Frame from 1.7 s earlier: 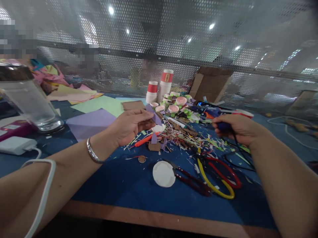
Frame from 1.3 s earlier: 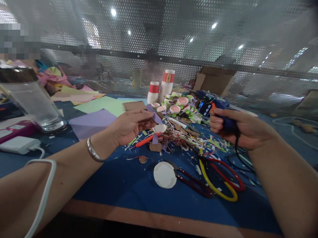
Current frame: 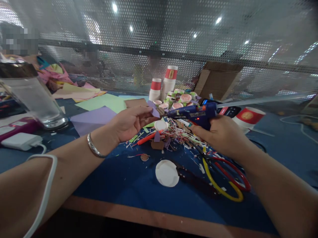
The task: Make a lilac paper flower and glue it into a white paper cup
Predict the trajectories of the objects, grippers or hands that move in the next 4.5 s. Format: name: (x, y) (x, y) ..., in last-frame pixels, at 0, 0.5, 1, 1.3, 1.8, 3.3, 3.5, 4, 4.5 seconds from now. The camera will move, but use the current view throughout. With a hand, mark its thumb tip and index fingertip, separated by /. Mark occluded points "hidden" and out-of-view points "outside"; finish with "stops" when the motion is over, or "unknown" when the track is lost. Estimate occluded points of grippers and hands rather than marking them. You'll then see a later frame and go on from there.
blue hot glue gun: (200, 113) (200, 114) (200, 113) (200, 113) (199, 113) (212, 120) (209, 128) hidden hidden
cardboard disc with lilac paper petals: (157, 110) (157, 110) (156, 110) (157, 111) (156, 112) (158, 115) (158, 115) (169, 126) (169, 125)
left hand: (151, 109)/(154, 108) (151, 109)/(154, 109) (151, 109)/(154, 109) (151, 110)/(155, 110) (153, 110)/(153, 112) (157, 113)/(157, 116) (157, 114)/(159, 116) (171, 123)/(167, 129) (173, 125)/(170, 126)
right hand: (189, 125)/(202, 133) (189, 125)/(204, 136) (190, 124)/(208, 135) (190, 124)/(208, 134) (190, 124)/(207, 131) (207, 120)/(210, 133) (206, 123)/(216, 134) (172, 128)/(173, 128) (172, 127)/(175, 127)

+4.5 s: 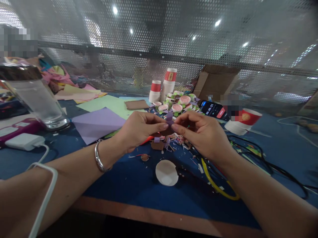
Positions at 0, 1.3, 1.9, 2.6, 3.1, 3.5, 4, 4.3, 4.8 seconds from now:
left hand: (172, 126)/(169, 127) (168, 127)/(157, 110) (170, 129)/(159, 109) (168, 128)/(159, 111) (175, 125)/(160, 112) (169, 130)/(161, 108) (170, 134)/(168, 109) (172, 136)/(168, 108) (171, 137)/(164, 110)
right hand: (171, 128)/(175, 128) (167, 128)/(174, 134) (167, 131)/(172, 132) (171, 127)/(175, 128) (173, 131)/(171, 130) (181, 123)/(180, 122) (172, 128)/(174, 132) (174, 126)/(176, 133) (175, 126)/(176, 132)

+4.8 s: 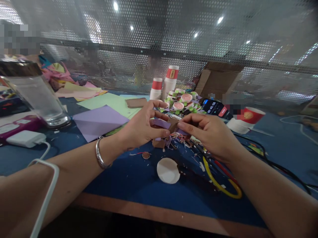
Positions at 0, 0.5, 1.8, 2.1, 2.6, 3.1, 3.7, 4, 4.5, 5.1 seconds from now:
cardboard disc with lilac paper petals: (172, 125) (185, 115) (172, 134) (172, 132) (171, 129) (170, 127) (169, 131) (169, 133) (170, 133) (170, 135)
cut-down white paper cup base: (168, 171) (169, 171) (166, 138) (168, 131) (169, 129) (169, 127) (168, 131) (168, 133) (168, 134) (169, 137)
left hand: (173, 134)/(166, 107) (169, 161)/(161, 158) (166, 117)/(168, 126) (173, 125)/(175, 122) (169, 141)/(174, 119) (167, 139)/(173, 117) (171, 130)/(174, 119) (171, 131)/(173, 120) (171, 137)/(174, 126) (172, 136)/(178, 129)
right hand: (177, 124)/(178, 130) (190, 114)/(191, 119) (175, 132)/(178, 138) (176, 132)/(180, 137) (175, 131)/(181, 139) (177, 131)/(181, 139) (175, 141)/(183, 146) (175, 141)/(180, 146) stops

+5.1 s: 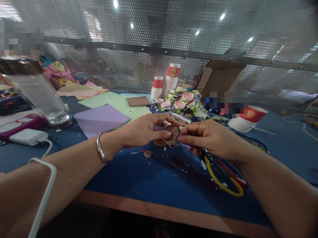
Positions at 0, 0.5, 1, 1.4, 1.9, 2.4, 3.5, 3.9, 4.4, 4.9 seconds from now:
cardboard disc with lilac paper petals: (171, 134) (171, 134) (170, 134) (174, 131) (173, 130) (175, 129) (173, 128) (172, 127) (172, 127) (174, 130)
cut-down white paper cup base: (170, 135) (170, 135) (169, 135) (170, 134) (170, 132) (173, 131) (173, 128) (173, 126) (173, 127) (175, 130)
left hand: (174, 134)/(180, 127) (173, 135)/(180, 128) (174, 136)/(179, 128) (176, 144)/(179, 118) (175, 134)/(173, 117) (174, 132)/(176, 118) (174, 141)/(174, 118) (175, 140)/(173, 118) (175, 140)/(174, 118) (177, 145)/(178, 121)
right hand: (175, 141)/(180, 145) (175, 144)/(179, 146) (174, 140)/(179, 146) (176, 135)/(181, 142) (176, 134)/(178, 133) (178, 130)/(179, 124) (178, 127)/(179, 124) (178, 128)/(178, 122) (179, 126)/(178, 122) (177, 129)/(177, 125)

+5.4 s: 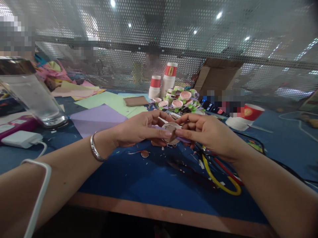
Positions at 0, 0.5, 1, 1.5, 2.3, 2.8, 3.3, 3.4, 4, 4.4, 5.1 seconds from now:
cardboard disc with lilac paper petals: (171, 133) (169, 132) (169, 133) (166, 130) (169, 134) (170, 135) (166, 129) (167, 130) (166, 132) (165, 129) (151, 116)
cut-down white paper cup base: (171, 133) (169, 132) (170, 133) (166, 130) (169, 134) (170, 135) (166, 129) (167, 130) (166, 132) (167, 131) (151, 117)
left hand: (174, 135)/(175, 124) (170, 132)/(171, 122) (169, 133)/(172, 123) (167, 128)/(166, 119) (169, 128)/(171, 123) (171, 145)/(176, 120) (169, 139)/(171, 123) (170, 140)/(172, 122) (168, 142)/(172, 125) (169, 141)/(171, 125) (158, 125)/(154, 111)
right hand: (173, 135)/(174, 128) (172, 138)/(173, 132) (171, 138)/(174, 133) (170, 137)/(170, 123) (171, 142)/(168, 126) (171, 144)/(169, 126) (179, 126)/(175, 124) (179, 127)/(175, 124) (179, 128)/(175, 126) (179, 128)/(174, 126) (179, 145)/(181, 150)

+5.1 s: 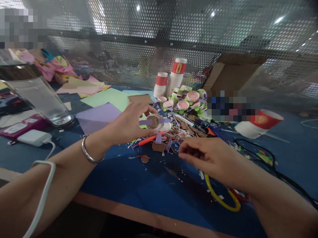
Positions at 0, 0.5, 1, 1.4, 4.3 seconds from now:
cardboard disc with lilac paper petals: (153, 122) (148, 143) (154, 156) stops
cut-down white paper cup base: (153, 123) (150, 145) (156, 159) stops
left hand: (160, 132)/(157, 116) (149, 160)/(153, 139) (154, 175)/(163, 152) (153, 176)/(163, 151) (165, 208)/(172, 221)
right hand: (179, 155)/(181, 160) (184, 171)/(187, 174) (183, 145)/(186, 150) (184, 140)/(187, 144) (184, 139)/(184, 141)

